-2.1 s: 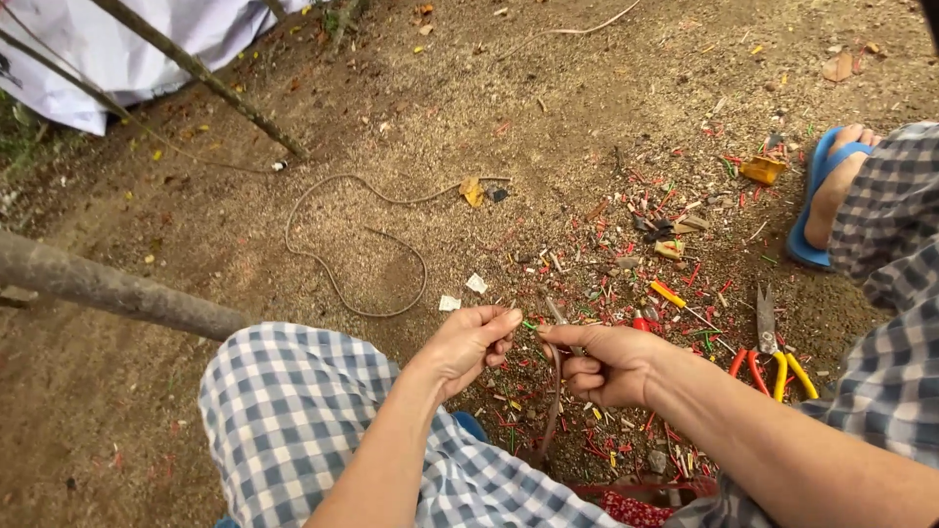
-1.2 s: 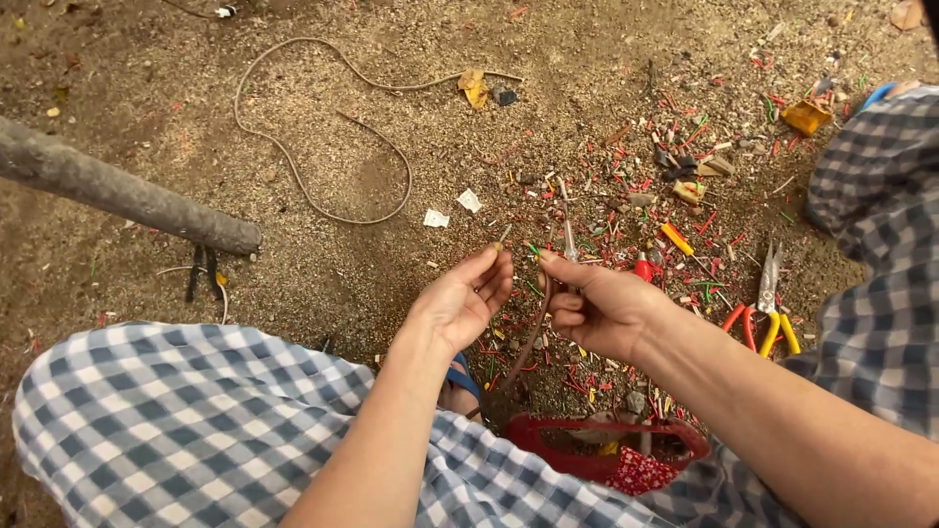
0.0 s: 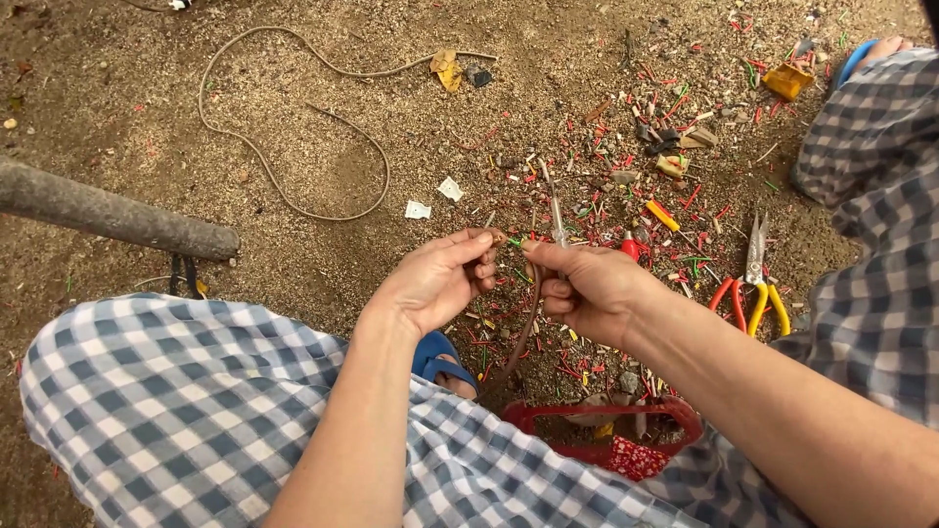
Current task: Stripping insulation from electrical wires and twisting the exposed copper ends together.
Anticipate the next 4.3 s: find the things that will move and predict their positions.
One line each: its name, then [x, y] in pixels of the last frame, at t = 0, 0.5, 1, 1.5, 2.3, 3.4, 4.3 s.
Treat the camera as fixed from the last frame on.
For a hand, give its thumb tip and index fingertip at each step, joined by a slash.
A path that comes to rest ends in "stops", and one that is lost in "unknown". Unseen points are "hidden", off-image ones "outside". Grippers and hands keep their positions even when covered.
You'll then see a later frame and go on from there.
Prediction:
right hand: [527, 244]/[528, 261] [529, 264]/[536, 272] [533, 261]/[540, 265] [536, 254]/[545, 259] [536, 258]/[543, 259] [533, 246]/[534, 242] [533, 246]/[540, 247]

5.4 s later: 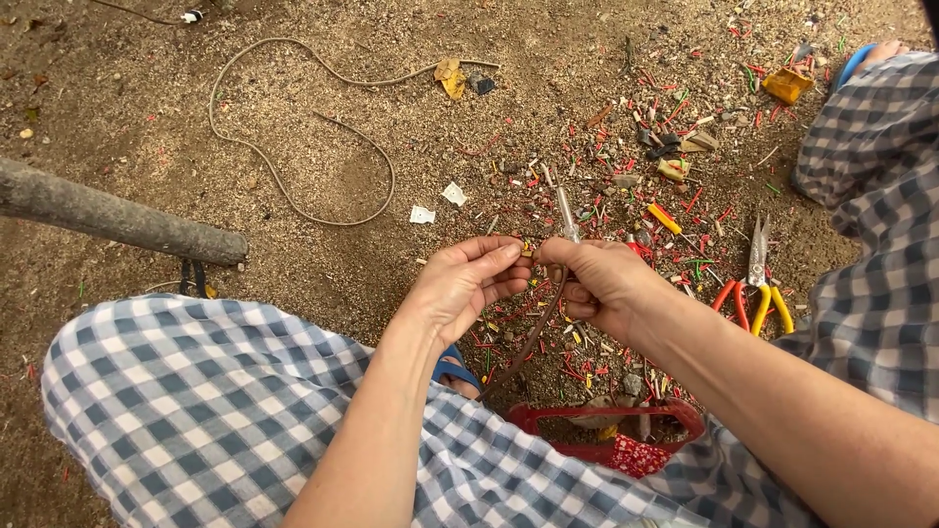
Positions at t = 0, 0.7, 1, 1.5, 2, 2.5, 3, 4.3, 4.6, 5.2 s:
brown cable with red and green wires: [556, 298] [546, 304] [539, 298] [536, 301] [536, 302] [539, 302] [520, 297] stops
clear-handled tester screwdriver: [568, 219] [561, 225] [553, 224] [552, 230] [552, 234] [569, 236] [563, 233] [574, 230] [573, 232] [575, 238]
left hand: [513, 250]/[517, 243] [508, 252]/[509, 244] [503, 248]/[501, 243] [505, 248]/[504, 240] [506, 243]/[506, 239] [510, 241]/[509, 238] [509, 235]/[515, 228] [507, 234]/[521, 227] [512, 228]/[528, 229] [524, 227]/[532, 235]
right hand: [542, 259]/[554, 260] [537, 265]/[539, 266] [534, 257]/[531, 261] [531, 262]/[529, 261] [529, 265]/[528, 261] [533, 261]/[536, 262] [530, 248]/[529, 252] [530, 244]/[522, 250] [531, 242]/[526, 250] [532, 241]/[532, 254]

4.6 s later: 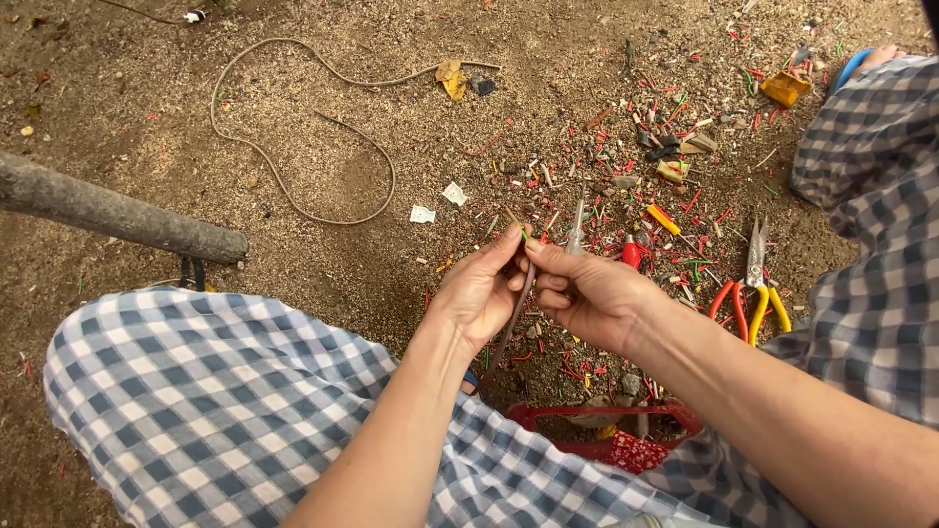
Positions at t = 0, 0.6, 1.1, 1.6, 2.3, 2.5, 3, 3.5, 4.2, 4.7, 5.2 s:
brown cable with red and green wires: [525, 292] [524, 292] [501, 273] [508, 283] [537, 287] [544, 297] [546, 308] [543, 310] [488, 279] [486, 287] [484, 288]
clear-handled tester screwdriver: [575, 233] [577, 240] [577, 243] [676, 259] [662, 291] stops
left hand: [513, 229]/[529, 230] [525, 228]/[533, 236] [488, 223]/[496, 229] [501, 237]/[507, 242] [539, 228]/[546, 237] [551, 235]/[558, 247] [558, 255]/[559, 262] [556, 253]/[562, 259] [482, 222]/[493, 225] [471, 217]/[486, 215] [460, 220]/[478, 211]
right hand: [532, 243]/[528, 251] [533, 242]/[533, 255] [564, 239]/[541, 254] [654, 277]/[655, 279] [565, 249]/[549, 264] [558, 260]/[543, 271] [560, 273]/[549, 278] [554, 281]/[552, 276] [480, 284]/[490, 302] [480, 274]/[488, 300] [476, 276]/[485, 303]

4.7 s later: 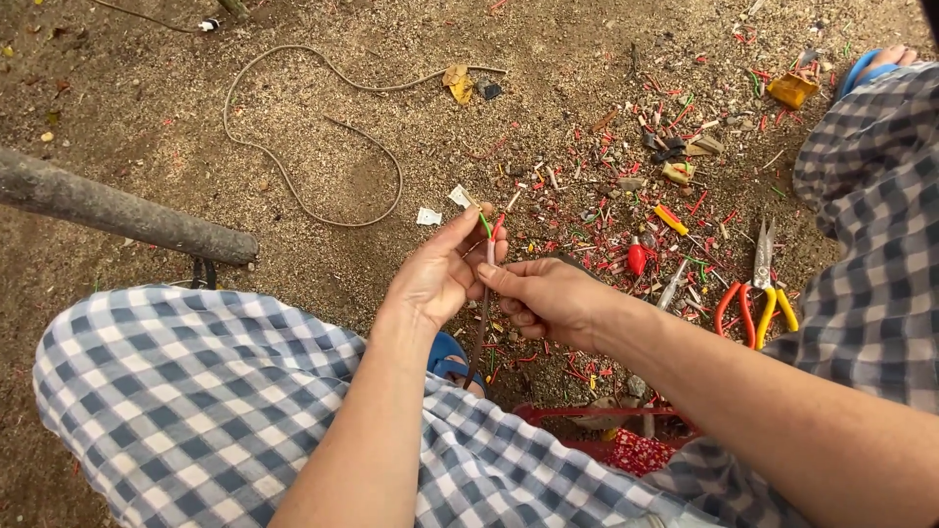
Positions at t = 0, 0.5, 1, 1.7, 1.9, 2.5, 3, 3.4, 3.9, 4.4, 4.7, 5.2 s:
left hand: [473, 210]/[489, 208] [462, 212]/[481, 204] [470, 207]/[487, 200] [461, 213]/[482, 206] [462, 213]/[482, 206] [466, 212]/[480, 202] [468, 199]/[476, 184] [462, 187]/[478, 175] [457, 191]/[465, 175] [460, 195]/[464, 185] [460, 197]/[469, 188] [466, 205]/[478, 196]
right hand: [482, 265]/[491, 291] [478, 268]/[488, 294] [484, 264]/[492, 290] [481, 264]/[491, 291] [483, 263]/[491, 290] [485, 257]/[494, 285] [488, 243]/[487, 275] [492, 238]/[486, 271] [490, 243]/[486, 274] [488, 246]/[485, 278] stops

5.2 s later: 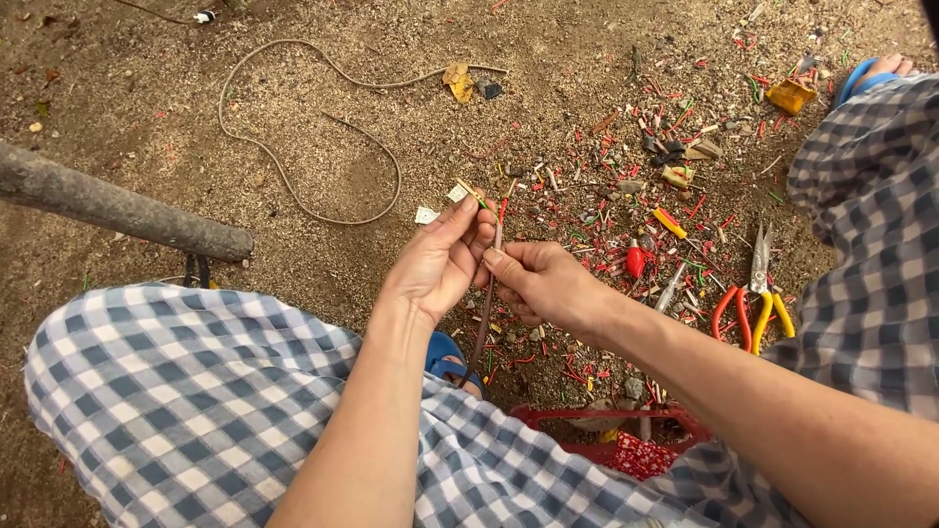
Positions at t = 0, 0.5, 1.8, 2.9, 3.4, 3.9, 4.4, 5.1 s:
brown cable with red and green wires: [493, 276] [497, 270] [502, 269] [517, 280] [517, 283] [520, 285] stops
left hand: [469, 204]/[481, 195] [472, 209]/[482, 200] [484, 213]/[489, 205] [511, 223]/[516, 217] [520, 231]/[522, 223] [527, 234]/[528, 229] [530, 237]/[532, 232] [535, 238]/[536, 234]
right hand: [491, 251]/[493, 282] [556, 234]/[541, 224] [538, 197]/[518, 202] [535, 216]/[537, 213] [543, 232]/[539, 222] [546, 232]/[543, 229] [537, 233]/[541, 227] [551, 218]/[544, 244]

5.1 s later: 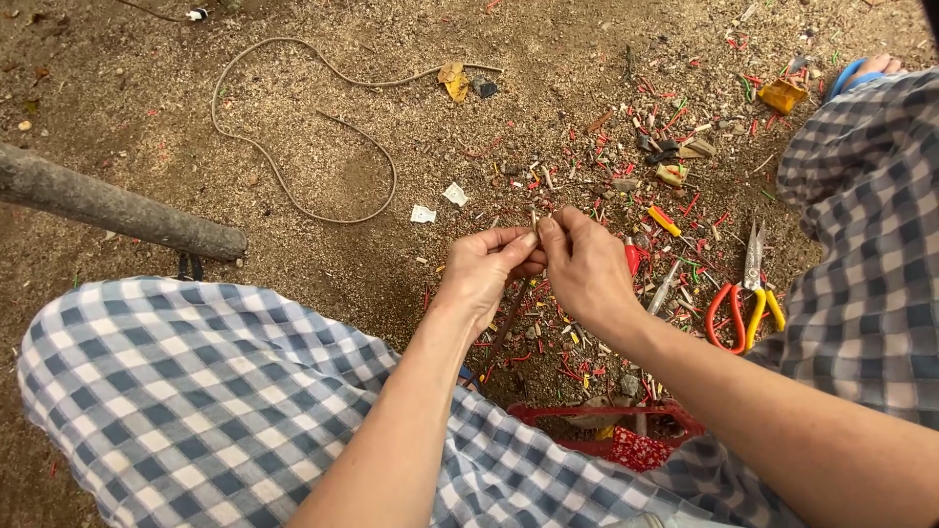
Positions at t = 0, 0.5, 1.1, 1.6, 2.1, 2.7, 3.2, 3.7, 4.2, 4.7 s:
brown cable with red and green wires: [524, 287] [523, 289] [530, 293] [526, 292] [520, 291] [534, 284] [541, 263] [557, 252] [551, 255] [542, 272]
left hand: [532, 240]/[533, 235] [533, 238]/[533, 233] [546, 244]/[547, 241] [536, 245]/[539, 241] [530, 240]/[532, 236] [545, 236]/[547, 233] [539, 226]/[542, 224] [553, 227]/[556, 224] [548, 228]/[552, 224] [548, 233]/[551, 228]
right hand: [549, 220]/[541, 245] [544, 217]/[530, 240] [556, 214]/[538, 258] [552, 230]/[549, 266] [544, 228]/[540, 261] [563, 214]/[547, 247] [555, 225]/[554, 239] [566, 225]/[566, 237] [561, 227]/[561, 233] [564, 220]/[554, 244]

